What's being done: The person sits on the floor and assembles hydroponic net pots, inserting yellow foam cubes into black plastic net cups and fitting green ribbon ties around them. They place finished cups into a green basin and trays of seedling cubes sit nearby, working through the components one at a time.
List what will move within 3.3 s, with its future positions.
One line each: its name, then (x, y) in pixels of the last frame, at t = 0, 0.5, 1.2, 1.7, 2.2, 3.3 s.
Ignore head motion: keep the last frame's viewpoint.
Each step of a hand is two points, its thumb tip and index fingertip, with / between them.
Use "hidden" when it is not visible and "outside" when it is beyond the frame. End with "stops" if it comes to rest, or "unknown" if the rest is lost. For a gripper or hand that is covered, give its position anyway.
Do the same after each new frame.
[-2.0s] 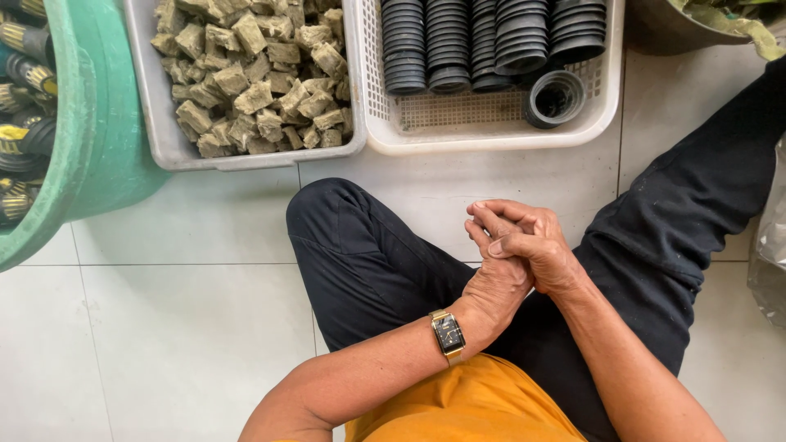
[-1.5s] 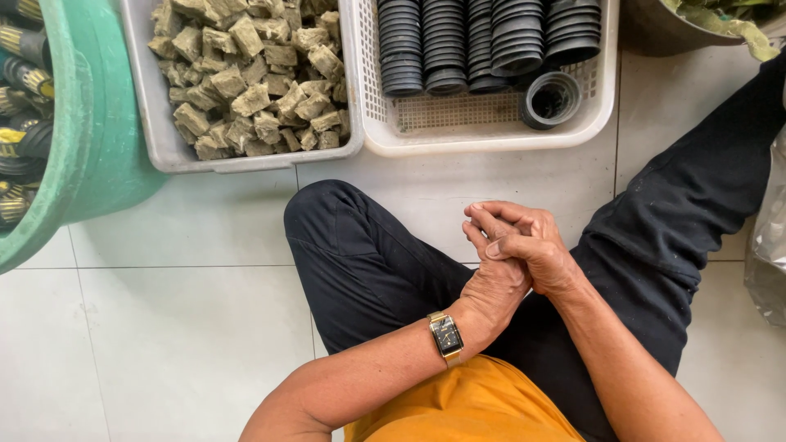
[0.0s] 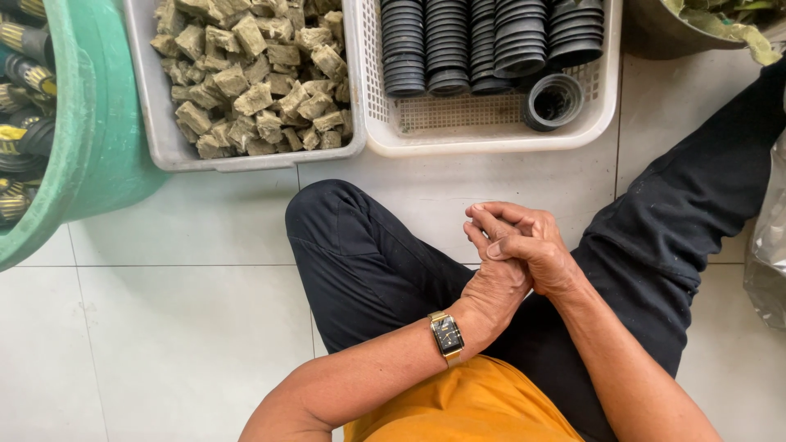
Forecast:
left hand: (506, 248)/(507, 222) (506, 247)/(507, 220) (505, 250)/(505, 224) (503, 246)/(504, 220) (501, 245)/(503, 217) (502, 230)/(506, 201)
right hand: (499, 250)/(476, 212) (499, 250)/(477, 212) (499, 249)/(475, 212) (497, 248)/(473, 211) (495, 246)/(472, 210) (498, 229)/(482, 195)

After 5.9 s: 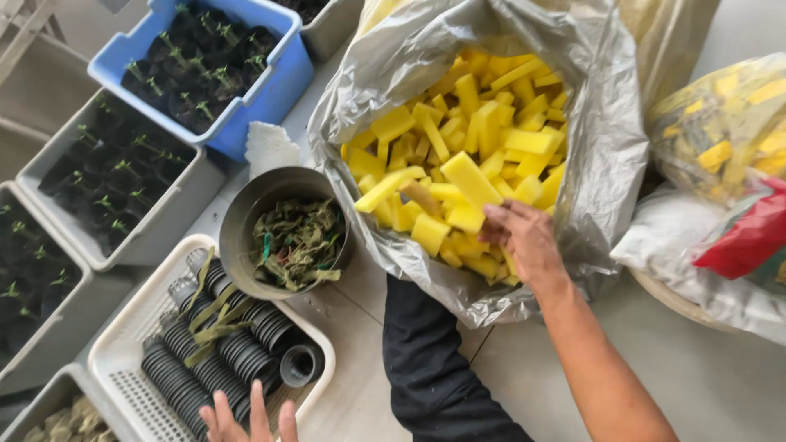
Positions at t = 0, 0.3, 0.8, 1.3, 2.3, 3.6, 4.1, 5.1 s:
yellow foam piece: (470, 182) (468, 221) (260, 392) (174, 405) (220, 389) (212, 394) (216, 396) (224, 396)
olive green ribbon strip: (206, 349) (206, 349) (206, 349) (206, 349) (223, 394) (242, 408) (231, 400) (237, 408)
left hand: (286, 403)/(253, 389) (309, 367)/(265, 351) (254, 409)/(242, 360) (165, 414)/(158, 396) (211, 393)/(226, 377) (212, 398)/(195, 367) (231, 399)/(224, 369) (231, 397)/(229, 379)
right hand: (490, 210)/(484, 205) (490, 249)/(481, 245) (293, 376)/(296, 377) (229, 342)/(231, 329) (222, 397)/(222, 373) (221, 385)/(214, 371) (216, 396)/(202, 380) (226, 382)/(219, 373)

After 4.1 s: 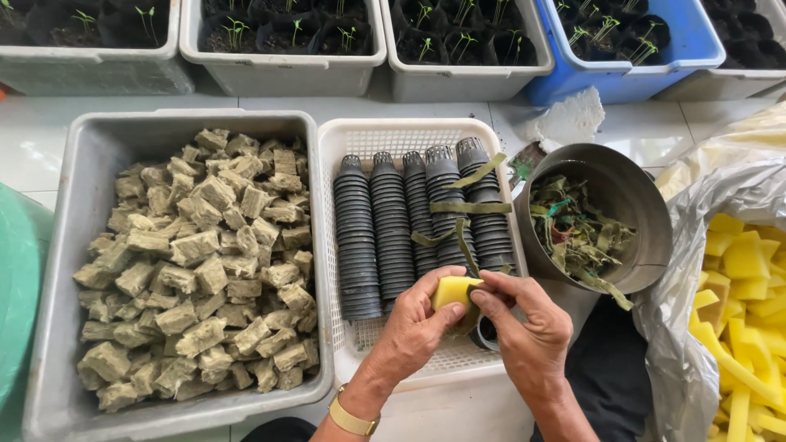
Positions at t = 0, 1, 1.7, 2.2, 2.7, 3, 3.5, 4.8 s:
yellow foam piece: (457, 292) (460, 299) (458, 298) (454, 297) (444, 300) (435, 288) (440, 295) outside
olive green ribbon strip: (473, 312) (465, 321) (462, 319) (462, 320) (450, 324) (441, 316) (445, 328) outside
left hand: (464, 308)/(466, 272) (468, 307)/(465, 286) (463, 305)/(460, 284) (464, 305)/(462, 282) (454, 294)/(454, 290) (436, 277)/(432, 278) (445, 284)/(436, 286) outside/(467, 429)
right hand: (474, 298)/(480, 275) (486, 293)/(487, 280) (487, 299)/(485, 282) (481, 305)/(482, 294) (468, 303)/(470, 288) (455, 316)/(458, 300) (452, 313)/(450, 305) outside

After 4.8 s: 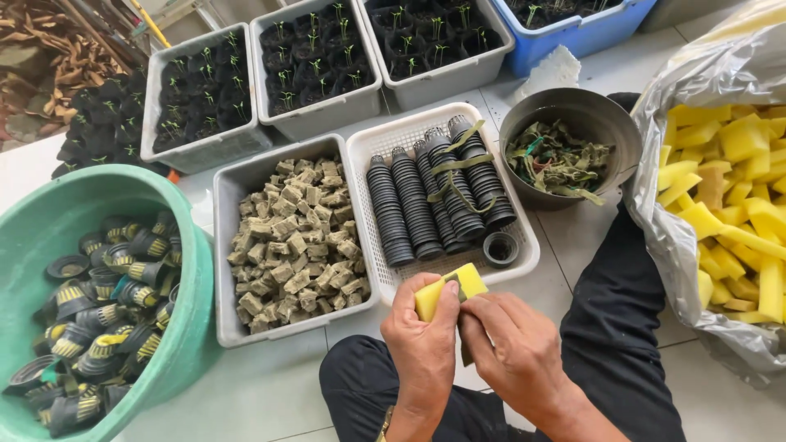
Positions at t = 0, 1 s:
yellow foam piece: (450, 291) (466, 296)
left hand: (450, 287)/(440, 281) (456, 307)/(460, 299)
right hand: (468, 313)/(469, 303) (474, 326)/(479, 318)

